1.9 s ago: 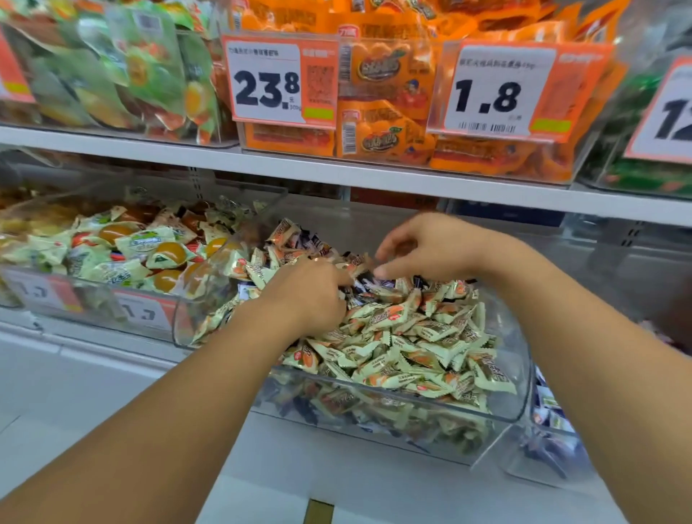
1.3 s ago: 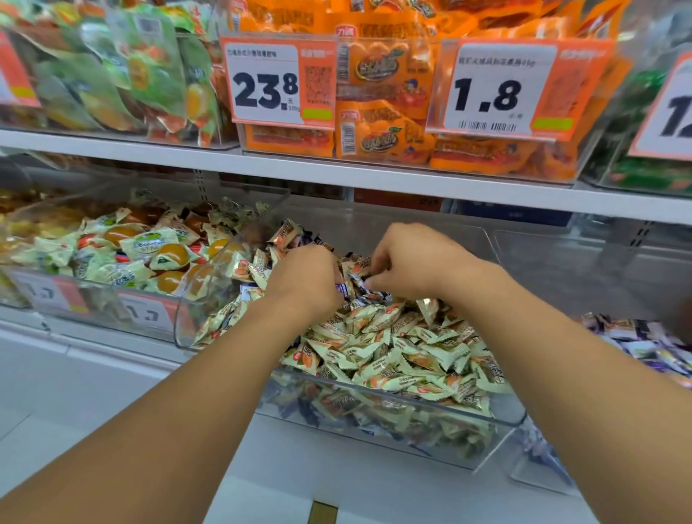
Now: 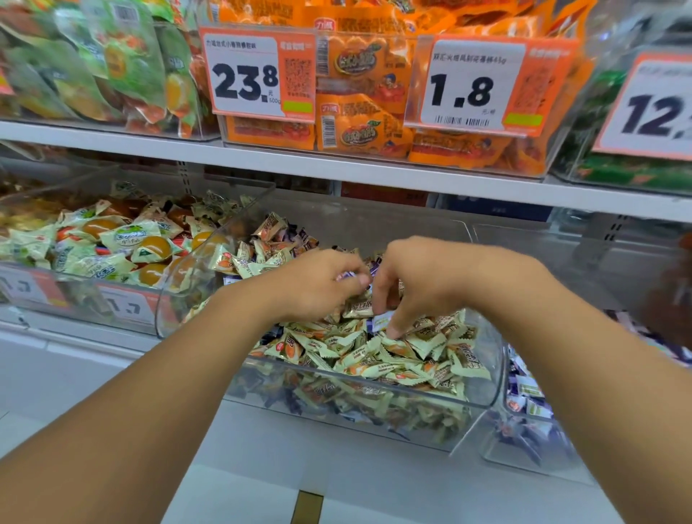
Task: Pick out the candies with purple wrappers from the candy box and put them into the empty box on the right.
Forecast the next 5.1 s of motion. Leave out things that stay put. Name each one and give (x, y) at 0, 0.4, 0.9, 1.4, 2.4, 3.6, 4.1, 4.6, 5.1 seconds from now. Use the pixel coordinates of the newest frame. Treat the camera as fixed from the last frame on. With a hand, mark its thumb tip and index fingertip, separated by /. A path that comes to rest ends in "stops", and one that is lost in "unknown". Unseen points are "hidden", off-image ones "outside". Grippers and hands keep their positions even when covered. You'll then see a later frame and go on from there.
first small bunch of purple-wrapped candies: (347, 277) (300, 282) (317, 270) (334, 259) (358, 251) hidden hidden hidden hidden
second small bunch of purple-wrapped candies: (379, 322) (396, 240) (373, 274) hidden hidden hidden hidden hidden hidden
heap of pale green wrapped candies: (373, 348) (373, 348) (373, 348) (373, 348) (373, 348) (406, 329) (362, 319) (380, 320) (355, 321)
left hand: (368, 277)/(367, 289) (320, 311)/(312, 298) (356, 294)/(339, 269) (358, 273)/(350, 280) (374, 259)/(373, 266) (415, 363)/(424, 307) (342, 294)/(345, 281) (382, 360)/(390, 323) (306, 294)/(327, 281)
right hand: (382, 337)/(373, 318) (406, 241)/(411, 263) (372, 287)/(392, 284) (376, 246)/(390, 257) (394, 243)/(414, 263) (460, 278)/(447, 295) (400, 286)/(394, 304) (433, 363)/(414, 374) (402, 303)/(362, 269)

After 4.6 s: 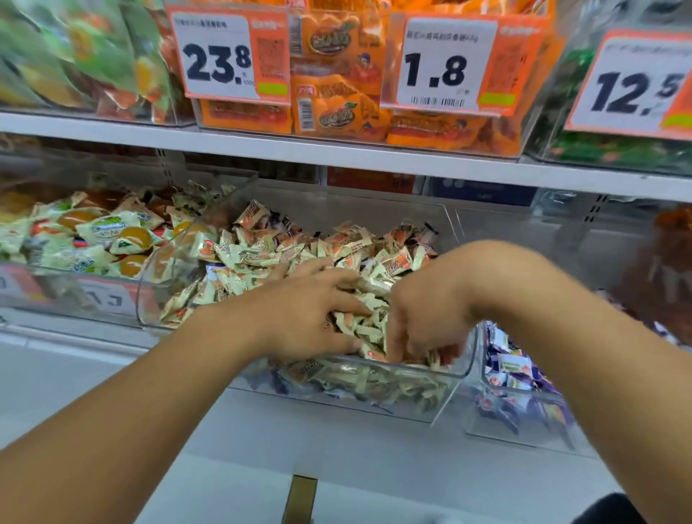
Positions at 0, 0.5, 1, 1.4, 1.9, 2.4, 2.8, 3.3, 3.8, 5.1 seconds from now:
first handful of purple-wrapped candies: hidden hidden hidden hidden (309, 302) (309, 302) (309, 302) (309, 302) (303, 272) (292, 242)
heap of pale green wrapped candies: (362, 303) (338, 306) (309, 314) (306, 309) (315, 307) (322, 313) (336, 314) (346, 314) (318, 315) (318, 315)
left hand: (366, 343)/(374, 307) (290, 281)/(311, 267) (231, 259)/(255, 241) (228, 288)/(257, 267) (207, 301)/(235, 270) (210, 308)/(231, 252) (229, 306)/(236, 261) (275, 314)/(272, 290) (274, 309)/(274, 290) (279, 317)/(273, 305)
right hand: (415, 343)/(397, 355) (385, 287)/(345, 255) (282, 324)/(257, 285) (302, 283)/(290, 266) (308, 286)/(312, 279) (235, 313)/(215, 257) (309, 294)/(311, 287) (341, 294)/(326, 275) (300, 280)/(317, 272) (296, 234)/(291, 234)

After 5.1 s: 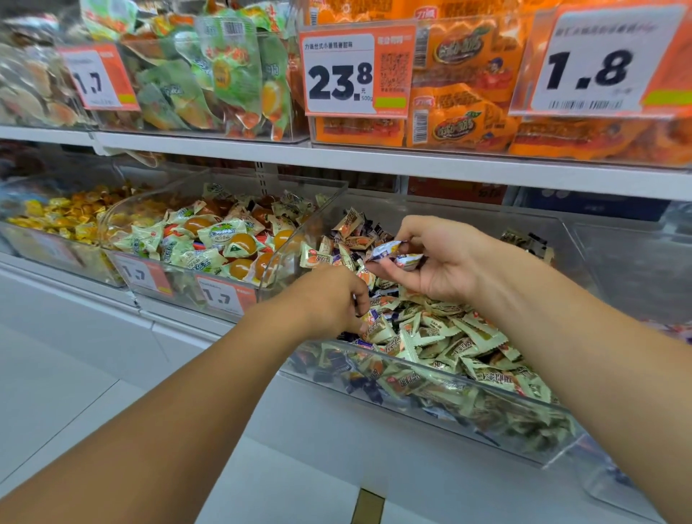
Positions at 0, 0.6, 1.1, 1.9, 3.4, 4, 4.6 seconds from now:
first handful of purple-wrapped candies: (391, 255) hidden hidden (380, 262) (682, 303) hidden hidden
second handful of purple-wrapped candies: hidden hidden hidden (340, 267) (533, 257) hidden hidden
left hand: (370, 329)/(364, 316) (333, 253)/(341, 265) (357, 324)/(353, 304) (325, 253)/(328, 263) (523, 248)/(521, 263) outside (365, 295)/(360, 295)
right hand: (393, 247)/(388, 247) (361, 324)/(368, 314) (369, 322)/(386, 306) (364, 237)/(363, 254) (619, 293)/(654, 312) outside (383, 283)/(394, 294)

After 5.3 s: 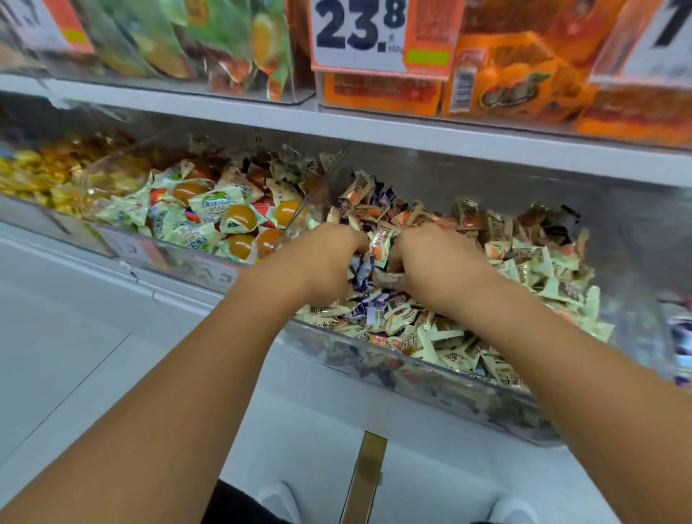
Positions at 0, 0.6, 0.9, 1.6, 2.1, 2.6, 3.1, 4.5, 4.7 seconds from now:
third handful of purple-wrapped candies: hidden hidden hidden (330, 283) (322, 285) (333, 296) (356, 282) (355, 247) (348, 255)
fourth handful of purple-wrapped candies: hidden hidden hidden hidden hidden (354, 261) (439, 291) hidden (387, 281)
heap of pale green wrapped candies: (454, 335) (454, 335) (454, 335) (435, 324) (438, 326) (457, 331) stops
left hand: (340, 286)/(364, 244) (355, 266)/(379, 267) (363, 302)/(369, 278) (332, 276)/(340, 276) (324, 273)/(334, 272) (335, 290)/(339, 288) (358, 247)/(356, 276) (350, 260)/(342, 253) (349, 263)/(370, 264)
right hand: (402, 278)/(402, 275) (416, 251)/(408, 258) (413, 249)/(408, 259) (343, 208)/(362, 234) (317, 201)/(344, 218) (345, 269)/(363, 293) (440, 294)/(397, 241) (409, 238)/(421, 253) (382, 287)/(404, 282)

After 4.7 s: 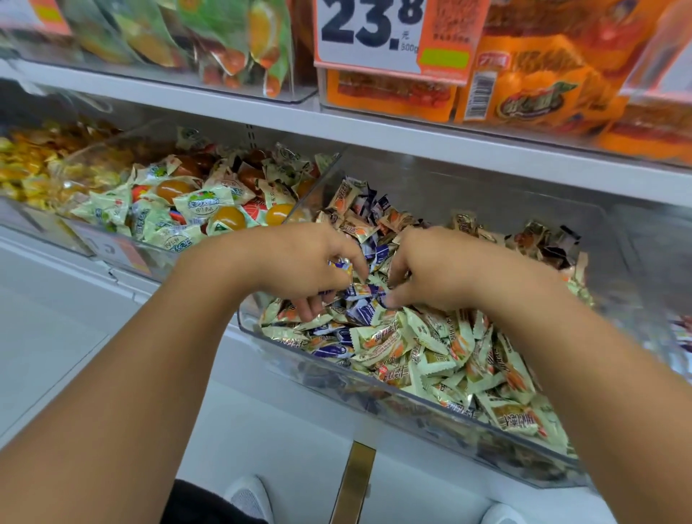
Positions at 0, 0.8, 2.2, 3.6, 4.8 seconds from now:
third handful of purple-wrapped candies: (344, 266) (332, 255) (353, 276) outside hidden
fourth handful of purple-wrapped candies: (384, 294) (386, 286) (397, 269) outside hidden
left hand: (346, 274)/(367, 276) (358, 267)/(349, 280) (363, 281)/(372, 284) outside (371, 308)/(384, 300)
right hand: (379, 301)/(402, 295) (348, 318)/(363, 315) (404, 263)/(416, 283) outside (390, 362)/(393, 352)

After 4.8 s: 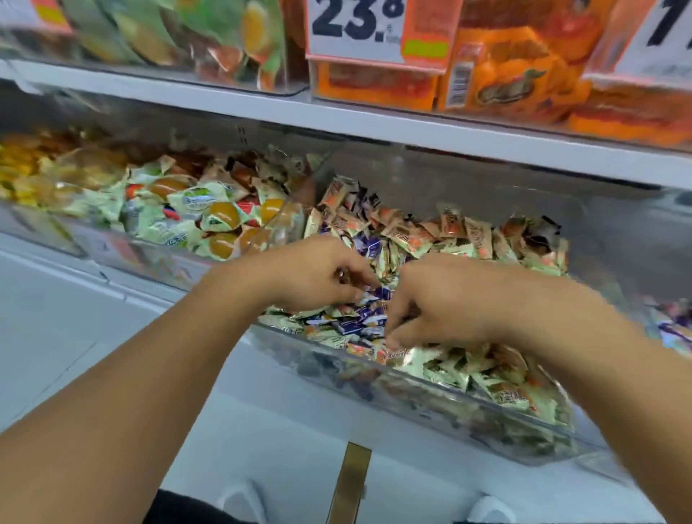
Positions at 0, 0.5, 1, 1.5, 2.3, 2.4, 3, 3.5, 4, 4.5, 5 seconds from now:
fifth handful of purple-wrapped candies: (351, 322) (351, 322) (371, 318) (358, 283) (362, 248) (355, 253) (351, 249) (346, 255) (346, 259) (345, 262) (425, 254)
sixth handful of purple-wrapped candies: hidden hidden (406, 299) (382, 318) (396, 248) (392, 246) (399, 233) hidden hidden hidden (486, 255)
left hand: (364, 297)/(376, 290) (372, 336)/(366, 302) (379, 346)/(371, 306) (364, 306)/(369, 287) (378, 234)/(386, 241) (373, 236)/(378, 245) (361, 241)/(362, 244) (344, 259)/(357, 275) (352, 311)/(332, 308) (351, 267)/(341, 276) (443, 257)/(448, 272)
right hand: (382, 344)/(385, 337) (370, 281)/(386, 279) (407, 335)/(408, 272) (376, 324)/(391, 297) (372, 234)/(384, 239) (377, 235)/(384, 241) (382, 230)/(395, 214) (380, 328)/(388, 308) (390, 277)/(420, 257) (364, 286)/(380, 273) (474, 248)/(480, 274)

